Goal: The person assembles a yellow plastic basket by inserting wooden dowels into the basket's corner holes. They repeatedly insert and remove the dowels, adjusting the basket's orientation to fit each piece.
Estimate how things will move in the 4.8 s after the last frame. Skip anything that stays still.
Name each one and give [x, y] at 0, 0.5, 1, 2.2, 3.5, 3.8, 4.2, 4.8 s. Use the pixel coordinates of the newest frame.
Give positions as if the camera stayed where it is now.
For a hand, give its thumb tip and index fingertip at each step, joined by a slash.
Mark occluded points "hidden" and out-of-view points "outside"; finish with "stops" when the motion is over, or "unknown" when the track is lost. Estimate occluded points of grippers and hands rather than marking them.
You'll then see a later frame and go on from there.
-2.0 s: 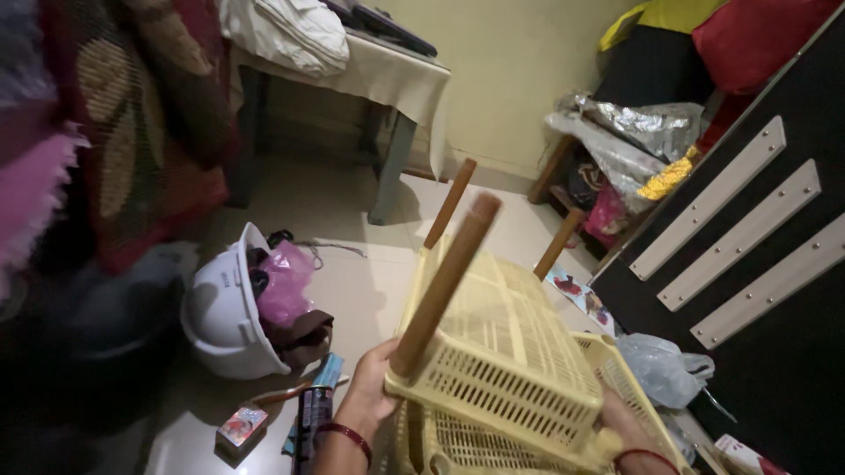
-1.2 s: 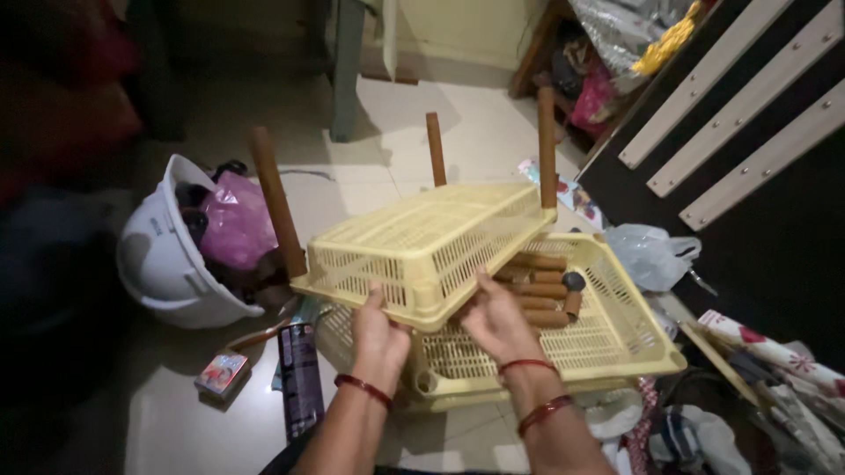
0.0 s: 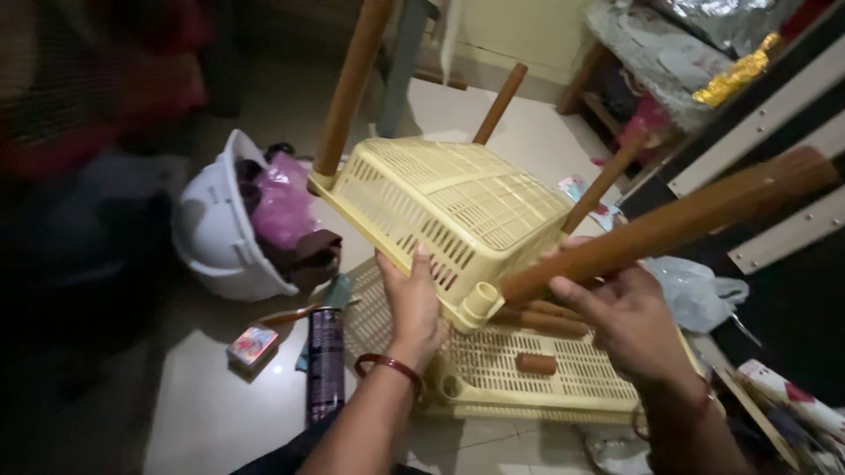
yellow plastic basket with brown legs: [446, 222] [432, 200] [433, 196] [450, 203] [447, 209] [436, 206] [438, 200] [508, 237]
long brown dowel: [667, 227] [591, 242] [559, 214] [581, 226] [597, 204] [588, 174] [600, 221] [531, 260]
left hand: [423, 243]/[396, 228] [419, 240]/[379, 220] [419, 221]/[396, 203] [422, 232]/[400, 213] [423, 240]/[391, 231] [411, 233]/[380, 225] [421, 238]/[391, 227] [424, 248]/[423, 239]
right hand: [568, 293]/[570, 262] [505, 295]/[514, 275] [637, 176]/[571, 167] [582, 169]/[586, 211] [476, 309]/[531, 248] [487, 308]/[510, 261] [479, 319]/[504, 285] [643, 287]/[680, 268]

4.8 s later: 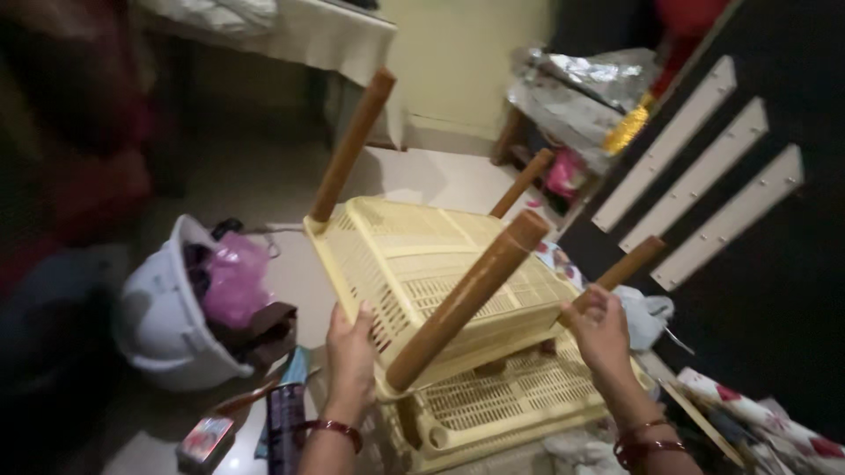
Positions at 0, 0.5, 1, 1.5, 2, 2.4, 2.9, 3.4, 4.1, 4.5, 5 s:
yellow plastic basket with brown legs: [442, 284] [460, 296] [483, 298] [393, 259] [378, 249] [381, 244] [388, 238] [381, 236] [365, 236] [362, 229] [383, 229]
yellow plastic basket tray: [515, 396] [515, 396] [515, 396] [515, 396] [515, 396] [515, 396] [515, 396] [515, 396] [531, 353] [538, 341] [593, 311]
long brown dowel: [465, 301] [415, 308] [382, 292] [423, 245] [445, 269] [472, 293] [477, 332] [476, 337] [474, 291] [486, 304] [495, 342]
brown dowel: hidden hidden hidden [479, 340] [479, 340] [490, 349] [539, 297] [540, 319] [491, 329] [487, 329] [534, 305]
short brown tube piece: [484, 363] [484, 363] [484, 363] [484, 363] [499, 366] [508, 373] [522, 386] [522, 386] [522, 386] [521, 351] [579, 343]
left hand: [367, 306]/[366, 298] [361, 307]/[366, 300] [367, 315]/[375, 317] [346, 300]/[335, 283] [349, 296]/[324, 284] [358, 293]/[330, 279] [366, 297]/[336, 278] [362, 294]/[330, 272] [351, 288]/[314, 269] [356, 280]/[318, 257] [378, 279]/[348, 246]
right hand: [562, 309]/[588, 287] [582, 339]/[553, 342] [591, 323]/[579, 312] [507, 329]/[500, 328] [493, 356]/[499, 348] [469, 364]/[462, 341] [542, 326]/[549, 300] [536, 336]/[535, 319] [565, 371]/[614, 370] [578, 358]/[572, 353] [633, 255]/[637, 263]

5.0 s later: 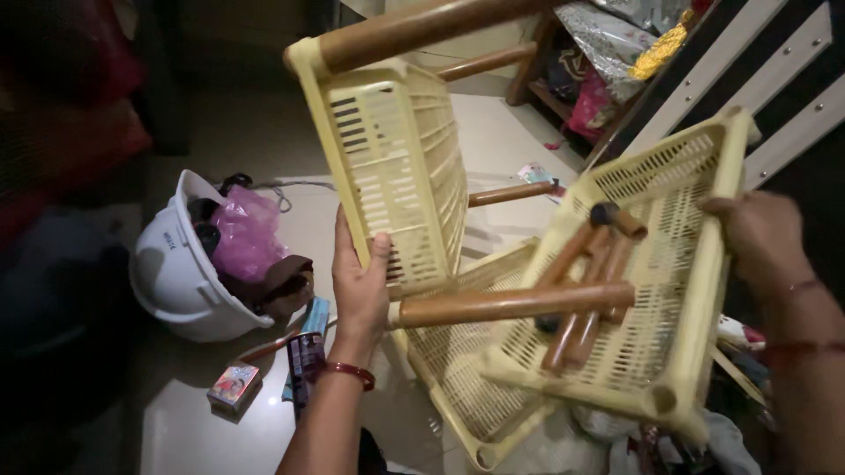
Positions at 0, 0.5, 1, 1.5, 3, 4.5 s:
yellow plastic basket with brown legs: [389, 178] [432, 178] [427, 176] [423, 173] [457, 141] [786, 185]
yellow plastic basket tray: [634, 270] [565, 264] [548, 266] [608, 238] [543, 228] [609, 357]
long brown dowel: [515, 305] [464, 323] [463, 323] [481, 315] [499, 284] [645, 416]
left hand: [385, 235]/[351, 198] [406, 239]/[378, 193] [398, 244]/[370, 196] [397, 234]/[369, 189] [414, 226]/[391, 181] [631, 265]/[727, 235]
right hand: [689, 204]/[694, 214] [537, 207]/[566, 206] [518, 221]/[538, 180] [573, 193]/[585, 144] [547, 255]/[540, 258] [593, 350]/[581, 347]

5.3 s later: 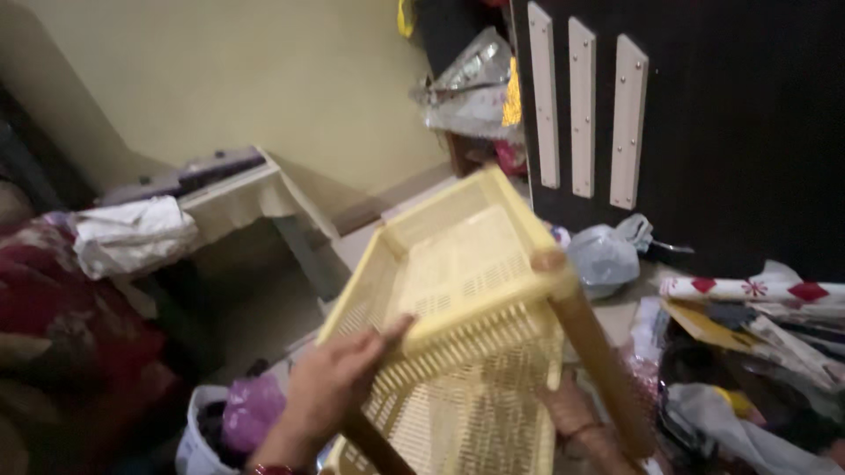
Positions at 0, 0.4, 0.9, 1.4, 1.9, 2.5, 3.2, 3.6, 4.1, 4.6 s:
yellow plastic basket with brown legs: [449, 277] [438, 260] [451, 251] [437, 229] [465, 251] [479, 295] [446, 378] [458, 371] [442, 344] [379, 264]
yellow plastic basket tray: [469, 416] [548, 398] [475, 377] [523, 408] [495, 403] [448, 412] [498, 446] [502, 449] [496, 410] [528, 344]
long brown dowel: [379, 446] [396, 435] [408, 428] [421, 411] [423, 410] [395, 399] hidden hidden hidden outside
left hand: [384, 355]/[412, 320] [365, 321]/[382, 267] [386, 302]/[385, 251] [384, 284]/[380, 234] [406, 297]/[408, 251] [409, 321]/[432, 296] [343, 439]/[339, 396] outside outside/[415, 474] [286, 299]/[294, 311]
right hand: [535, 385]/[556, 372] [608, 379]/[631, 370] [542, 377]/[551, 372] [573, 411]/[589, 399] [538, 411]/[546, 405] [511, 410]/[510, 400] [517, 407]/[498, 412] [514, 412]/[503, 416] [502, 406]/[504, 404] [544, 352]/[549, 351]

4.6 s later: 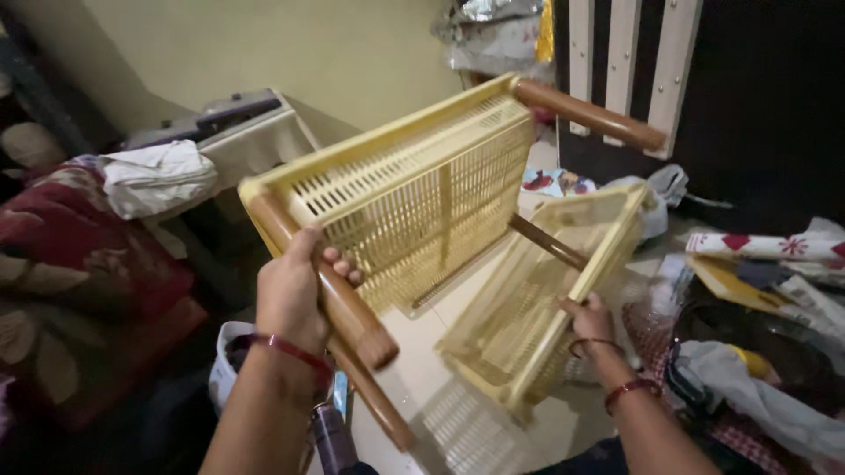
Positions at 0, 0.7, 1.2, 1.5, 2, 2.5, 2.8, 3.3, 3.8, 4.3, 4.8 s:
yellow plastic basket with brown legs: [403, 205] [425, 318] [452, 321] [460, 309] [146, 450] stops
yellow plastic basket tray: [548, 290] [547, 157] [495, 181] [459, 196] [458, 224] [436, 269] [391, 295] [369, 298] [380, 239] [456, 184] [450, 206]
long brown dowel: [374, 396] [461, 423] [470, 414] [456, 393] [397, 356] [327, 405] [304, 412] [304, 412] [304, 412] [304, 412] [304, 378]
left hand: [315, 233]/[323, 244] [347, 306]/[345, 304] [368, 307]/[375, 315] [368, 308]/[380, 311] [420, 367]/[422, 338] [370, 367]/[373, 342] [364, 335]/[362, 316] [344, 326]/[342, 307] [329, 339]/[339, 316] [390, 343]/[373, 316] [395, 349]/[395, 338]
right hand: [563, 298]/[569, 297] [604, 235]/[613, 214] [571, 244]/[575, 236] [546, 258]/[551, 251] [525, 244]/[523, 241] [510, 274]/[508, 268] [477, 321]/[472, 307] [450, 323]/[447, 349] [443, 279]/[441, 260] [494, 239]/[490, 218] [483, 267]/[483, 229]

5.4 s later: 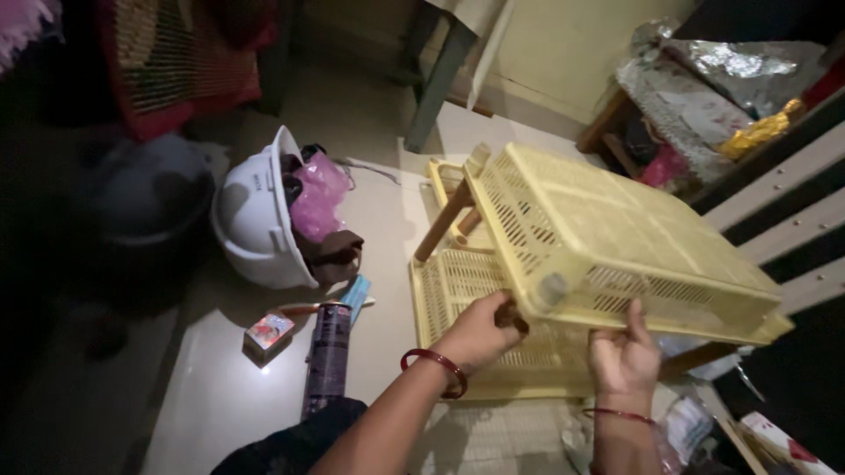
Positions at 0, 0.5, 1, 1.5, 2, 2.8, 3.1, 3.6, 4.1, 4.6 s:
yellow plastic basket tray: [614, 244] [611, 251] [609, 251] [614, 251] [609, 253] [607, 267] [588, 260] [621, 263] [612, 314] [625, 301]
long brown dowel: [506, 319] [481, 349] [486, 346] [493, 347] [485, 356] [478, 372] [467, 365] [473, 387] hidden hidden
left hand: [525, 331]/[526, 308] [516, 302]/[523, 317] [511, 307]/[513, 316] [510, 306]/[518, 313] [507, 309]/[506, 320] [491, 322]/[507, 317] [492, 330]/[500, 333] [463, 294]/[468, 285] [473, 294]/[455, 253] [470, 288]/[468, 264]
right hand: [644, 311]/[646, 294] [627, 319]/[626, 300] [618, 322]/[617, 301] [568, 349]/[568, 345] [531, 329]/[525, 300] [447, 328]/[434, 266] [431, 326]/[426, 260] [493, 319]/[474, 281] [493, 225]/[489, 213] [445, 247]/[432, 205]

